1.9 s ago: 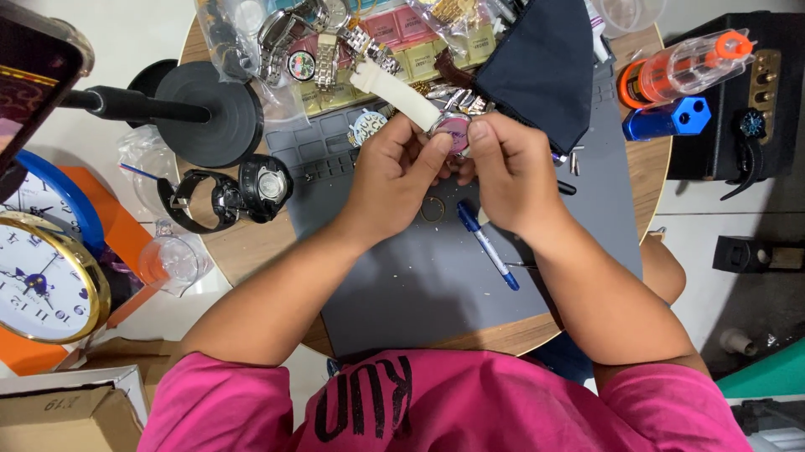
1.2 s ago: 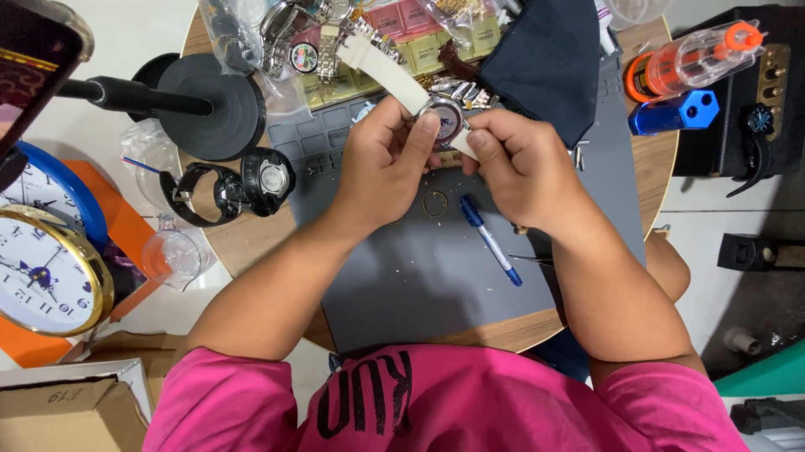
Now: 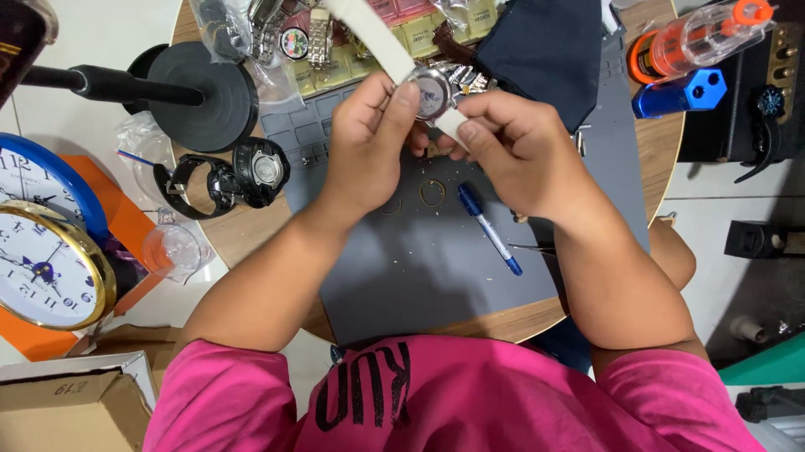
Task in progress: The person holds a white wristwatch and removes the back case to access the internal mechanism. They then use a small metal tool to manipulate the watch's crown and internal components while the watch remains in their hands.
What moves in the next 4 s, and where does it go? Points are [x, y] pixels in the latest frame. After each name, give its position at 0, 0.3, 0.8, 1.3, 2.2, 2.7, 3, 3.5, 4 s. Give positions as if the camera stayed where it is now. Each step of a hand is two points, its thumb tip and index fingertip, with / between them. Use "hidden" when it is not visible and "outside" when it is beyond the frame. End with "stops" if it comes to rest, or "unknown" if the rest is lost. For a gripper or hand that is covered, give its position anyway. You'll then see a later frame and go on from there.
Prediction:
white-strap wristwatch: [428, 95] [424, 93] [416, 91] [423, 95] [428, 110] [427, 107] [431, 111] [443, 137] [443, 160]
round metal watch case back: [428, 95] [425, 93] [417, 92] [424, 96] [430, 111] [428, 107] [431, 111] [443, 137] [443, 160]
left hand: [411, 90]/[417, 105] [413, 89]/[399, 118] [405, 88]/[400, 113] [413, 91]/[411, 113] [418, 107]/[415, 132] [417, 100]/[420, 127] [416, 105]/[422, 133] [431, 134]/[436, 74] [429, 164]/[443, 122]
right hand: [463, 127]/[446, 126] [455, 141]/[438, 131] [460, 137]/[453, 147] [467, 123]/[458, 143] [442, 135]/[433, 156] [445, 132]/[461, 167] [450, 139]/[460, 156] [469, 152]/[471, 167] [475, 177]/[478, 180]

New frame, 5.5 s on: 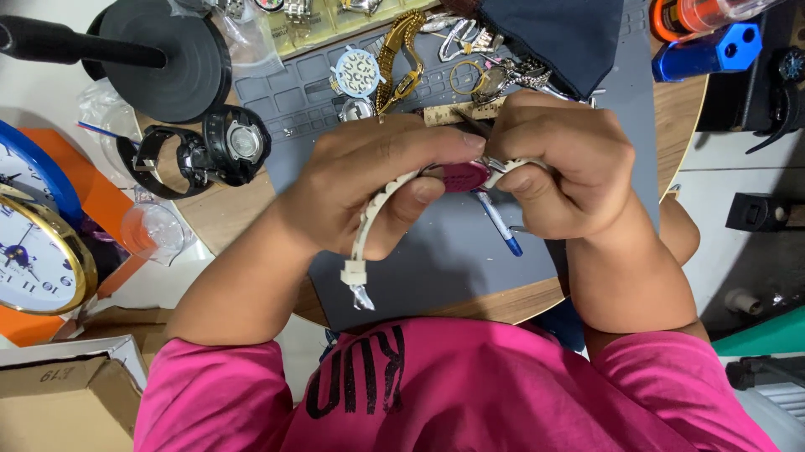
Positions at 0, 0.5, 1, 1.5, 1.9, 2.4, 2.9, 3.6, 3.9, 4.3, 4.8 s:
white-strap wristwatch: [460, 171] [450, 79] [500, 67] [454, 87] [454, 97] [460, 95] [448, 77] [449, 78] [459, 83] stops
round metal watch case back: [462, 177] [451, 83] [503, 70] [454, 90] [454, 98] [460, 97] [448, 78] [450, 79] [459, 83] stops
left hand: [433, 187]/[471, 146] [436, 105]/[447, 39] [482, 189]/[477, 39] [423, 68]/[444, 69] [434, 86]/[447, 87] [454, 106]/[449, 93] [417, 65]/[437, 67] [430, 74]/[439, 107] [444, 88]/[448, 94] [460, 106]/[457, 83] [447, 91]/[444, 93]
right hand: [511, 179]/[494, 167] [516, 98]/[558, 15] [513, 69]/[501, 78] [466, 87]/[465, 118] [471, 81]/[463, 120] [488, 73]/[476, 123] [453, 86]/[447, 88] [467, 85]/[463, 119] [481, 73]/[474, 112] [488, 66]/[487, 112] [491, 62]/[473, 106]

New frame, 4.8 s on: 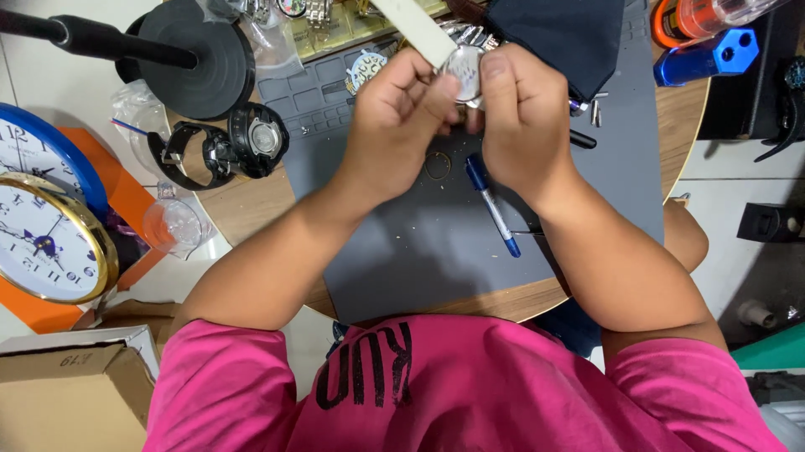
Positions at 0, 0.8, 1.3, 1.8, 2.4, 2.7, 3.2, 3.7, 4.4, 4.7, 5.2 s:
left hand: [453, 83]/[451, 86] [478, 109]/[471, 82] [452, 85]/[448, 97] [439, 72]/[443, 88] [455, 88]/[449, 88] [439, 78]/[453, 93] [448, 77]/[448, 115] [449, 78]/[449, 115] [448, 78]/[445, 111] [450, 80]/[452, 114] [429, 63]/[441, 82]
right hand: [495, 57]/[478, 99] [497, 48]/[496, 113] [497, 52]/[482, 101] [479, 72]/[463, 94] [486, 58]/[479, 103] [491, 56]/[475, 63] [455, 90]/[484, 64] [453, 94]/[488, 65] [451, 100]/[498, 82] [459, 98]/[490, 62] [473, 83]/[489, 35]

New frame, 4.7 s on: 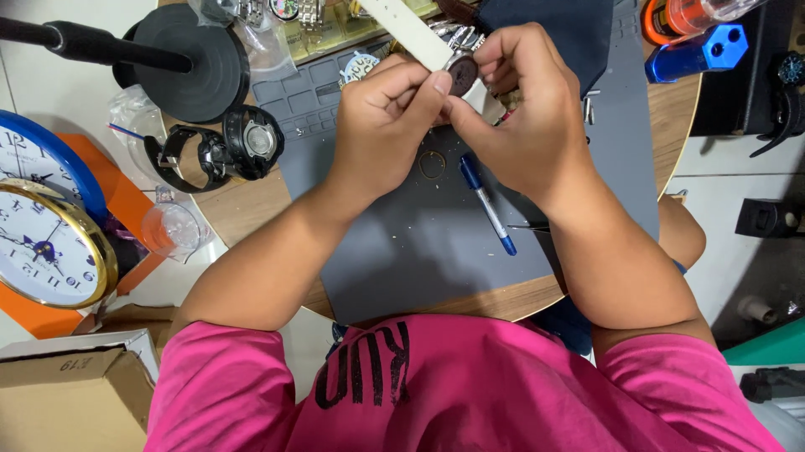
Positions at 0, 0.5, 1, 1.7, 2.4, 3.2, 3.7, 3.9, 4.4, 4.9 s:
white-strap wristwatch: [460, 73] [446, 63] [445, 69] [452, 67] [447, 60] [448, 74] [449, 77] [450, 79] [445, 83] [431, 63]
round metal watch case back: [462, 77] [447, 64] [445, 71] [453, 69] [452, 61] [453, 76] [454, 80] [450, 77] [441, 70] [432, 63]
left hand: [442, 79]/[445, 113] [421, 63]/[434, 81] [428, 68]/[439, 68] [436, 73]/[448, 64] [415, 66]/[447, 51] [436, 80]/[436, 64] [441, 83]/[439, 45] [444, 84]/[446, 43] [449, 85]/[436, 63] [412, 60]/[437, 25]
right hand: [452, 97]/[482, 61] [466, 82]/[480, 34] [466, 63]/[452, 77] [479, 58]/[470, 76] [461, 79]/[480, 16] [466, 81]/[462, 51] [462, 85]/[464, 75] [469, 88]/[463, 80] [464, 93]/[465, 100] [482, 56]/[485, 29]

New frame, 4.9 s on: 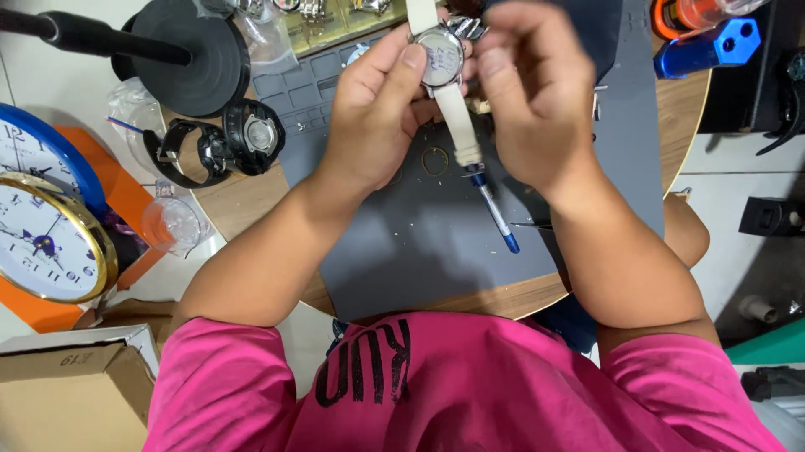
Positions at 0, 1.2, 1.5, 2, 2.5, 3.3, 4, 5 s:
white-strap wristwatch: [436, 56] [454, 61] [461, 69] [455, 72] [445, 62] [460, 67] [458, 70] [458, 77]
round metal watch case back: [438, 56] [455, 62] [462, 70] [456, 73] [446, 64] [462, 68] [458, 72] [459, 84]
left hand: [417, 53]/[443, 17] [436, 64]/[447, 61] [449, 84]/[457, 65] [455, 86]/[451, 55] [429, 55]/[433, 57] [459, 87]/[453, 57] [431, 60]/[450, 58] [435, 77]/[452, 54]
right hand: [489, 50]/[493, 21] [475, 58]/[475, 72] [494, 47]/[489, 78] [488, 50]/[478, 83] [467, 67]/[467, 89] [493, 43]/[485, 87] [492, 51]/[477, 82] [488, 71]/[465, 87]

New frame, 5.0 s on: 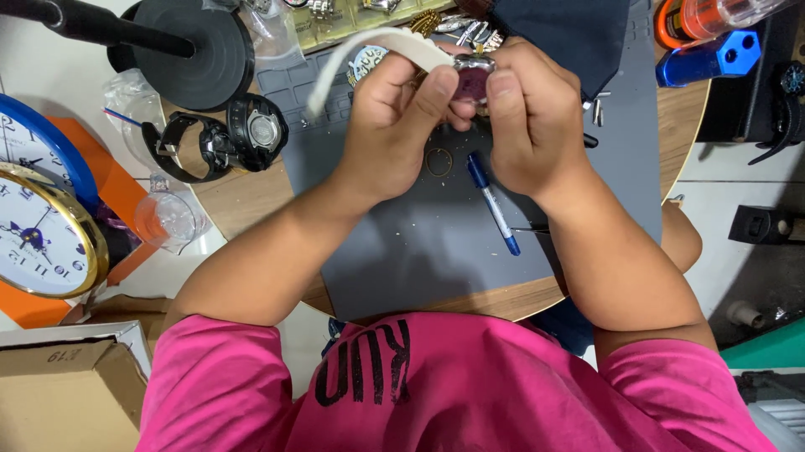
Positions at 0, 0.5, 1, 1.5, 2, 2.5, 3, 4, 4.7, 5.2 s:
white-strap wristwatch: [470, 77] [468, 65] [472, 59] [472, 67] [457, 57] [474, 59] [488, 50] [495, 66] [470, 67] [408, 15]
round metal watch case back: [470, 84] [469, 74] [470, 75] [470, 75] [457, 60] hidden hidden hidden [501, 73] [463, 120]
left hand: [447, 76]/[463, 54] [446, 78]/[456, 39] [440, 82]/[462, 87] [448, 79]/[466, 95] [428, 57]/[449, 90] [462, 107]/[460, 65] [466, 101]/[472, 50] [485, 101]/[504, 47] [485, 99]/[481, 17] [402, 37]/outside
right hand: [502, 72]/[476, 87] [473, 74]/[500, 74] [484, 72]/[493, 61] [490, 65]/[492, 62] [464, 81]/[504, 49] [485, 93]/[520, 19] [513, 67]/[494, 41] [493, 78]/[514, 54] [494, 72]/[511, 48] [465, 108]/[446, 102]

